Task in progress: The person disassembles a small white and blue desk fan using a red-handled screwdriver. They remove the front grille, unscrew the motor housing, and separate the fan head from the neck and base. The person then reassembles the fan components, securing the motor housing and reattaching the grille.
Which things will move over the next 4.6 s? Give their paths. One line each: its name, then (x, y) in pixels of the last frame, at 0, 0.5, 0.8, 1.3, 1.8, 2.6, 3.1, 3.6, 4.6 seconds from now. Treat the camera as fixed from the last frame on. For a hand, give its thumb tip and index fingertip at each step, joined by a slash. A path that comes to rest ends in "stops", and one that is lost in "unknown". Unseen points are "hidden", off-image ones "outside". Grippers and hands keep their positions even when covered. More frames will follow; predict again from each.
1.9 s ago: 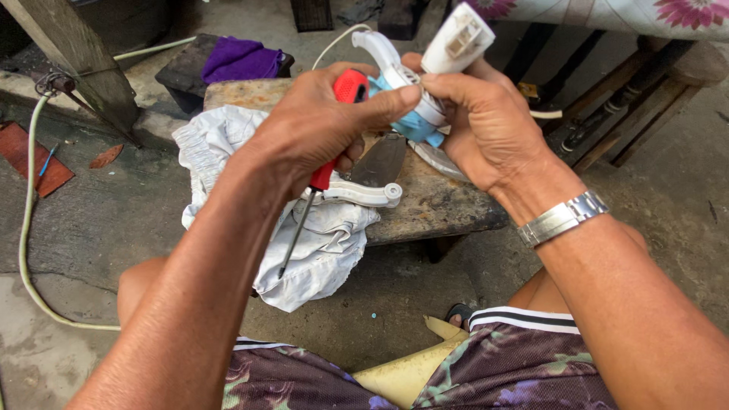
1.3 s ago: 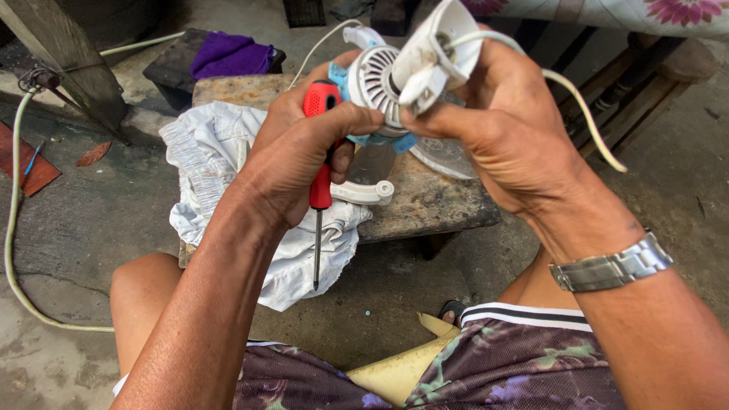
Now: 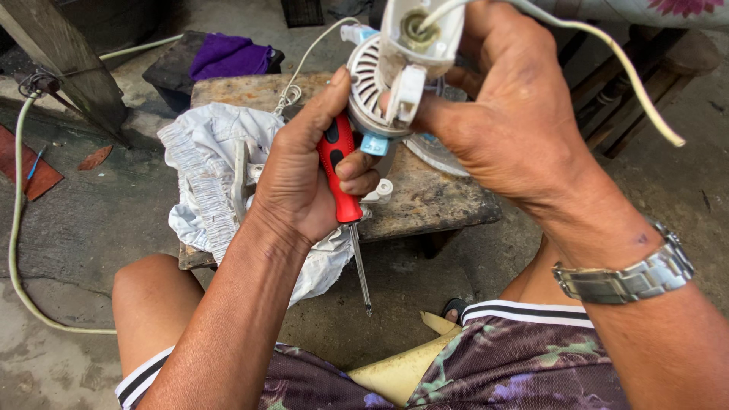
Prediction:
red-handled screwdriver: (345, 202) (357, 195) (351, 203) (345, 211) (346, 114) (337, 173) (343, 152) (335, 168) (350, 207)
white and blue fan motor housing: (387, 80) (425, 87) (421, 96) (421, 97) (422, 97) (415, 77) (424, 53) (404, 70) (443, 86)
left hand: (336, 74)/(366, 105) (397, 98)/(391, 49) (394, 106)/(389, 63) (415, 105)/(393, 44) (399, 95)/(392, 61) (365, 57)/(374, 79) (371, 20)/(376, 46) (353, 36)/(363, 61) (383, 84)/(380, 118)
right hand: (384, 105)/(398, 30) (430, 71)/(451, 36) (432, 88)/(450, 62) (444, 55)/(431, 73) (432, 73)/(437, 56) (408, 102)/(431, 61) (405, 86)/(438, 5) (450, 58)/(450, 32) (404, 140)/(424, 54)

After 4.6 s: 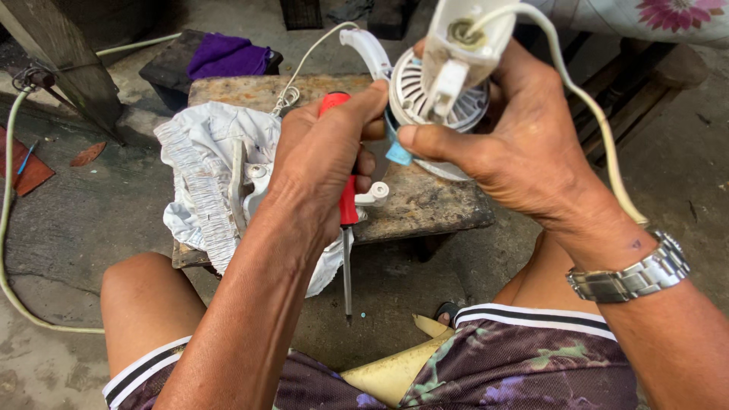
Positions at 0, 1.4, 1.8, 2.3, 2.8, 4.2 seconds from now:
red-handled screwdriver: (346, 207) (332, 179) (330, 181) (340, 192) (352, 185) (354, 128)
white and blue fan motor housing: (439, 91) (425, 111) (424, 113) (425, 117) (430, 94) (453, 66)
left hand: (380, 87)/(377, 121) (365, 65)/(372, 83) (368, 42)/(380, 70) (364, 43)/(370, 70) (356, 13)/(374, 48) outside
right hand: (401, 143)/(421, 60) (387, 161)/(414, 92) (389, 160)/(415, 96) (397, 143)/(410, 120) (394, 117)/(410, 111) (525, 39)/(446, 7)

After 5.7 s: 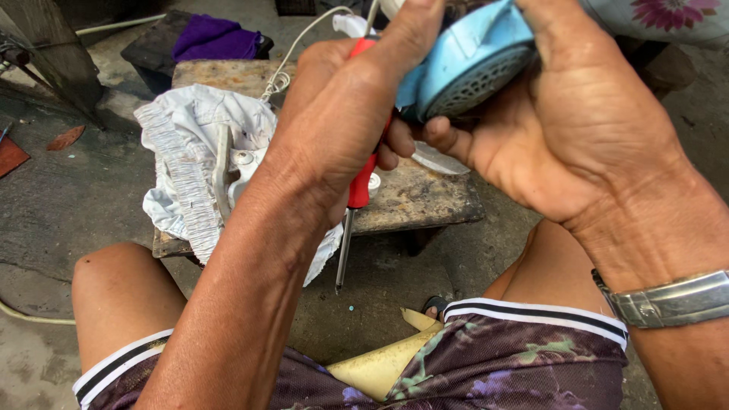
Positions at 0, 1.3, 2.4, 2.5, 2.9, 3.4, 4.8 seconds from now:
red-handled screwdriver: (361, 182) (393, 182) (387, 157) (389, 160) (401, 160) (400, 56) (408, 158)
white and blue fan motor housing: (467, 57) (483, 54) (511, 43) (510, 45) (519, 45) (524, 59) (527, 52)
left hand: (426, 0)/(426, 101) (427, 0)/(441, 86) outside/(457, 64) outside/(457, 67) outside/(465, 53) outside/(467, 72) outside/(472, 46)
right hand: outside/(445, 6) outside outside/(498, 30) outside/(501, 26) (600, 27)/(522, 22) (557, 38)/outside outside/(512, 33)

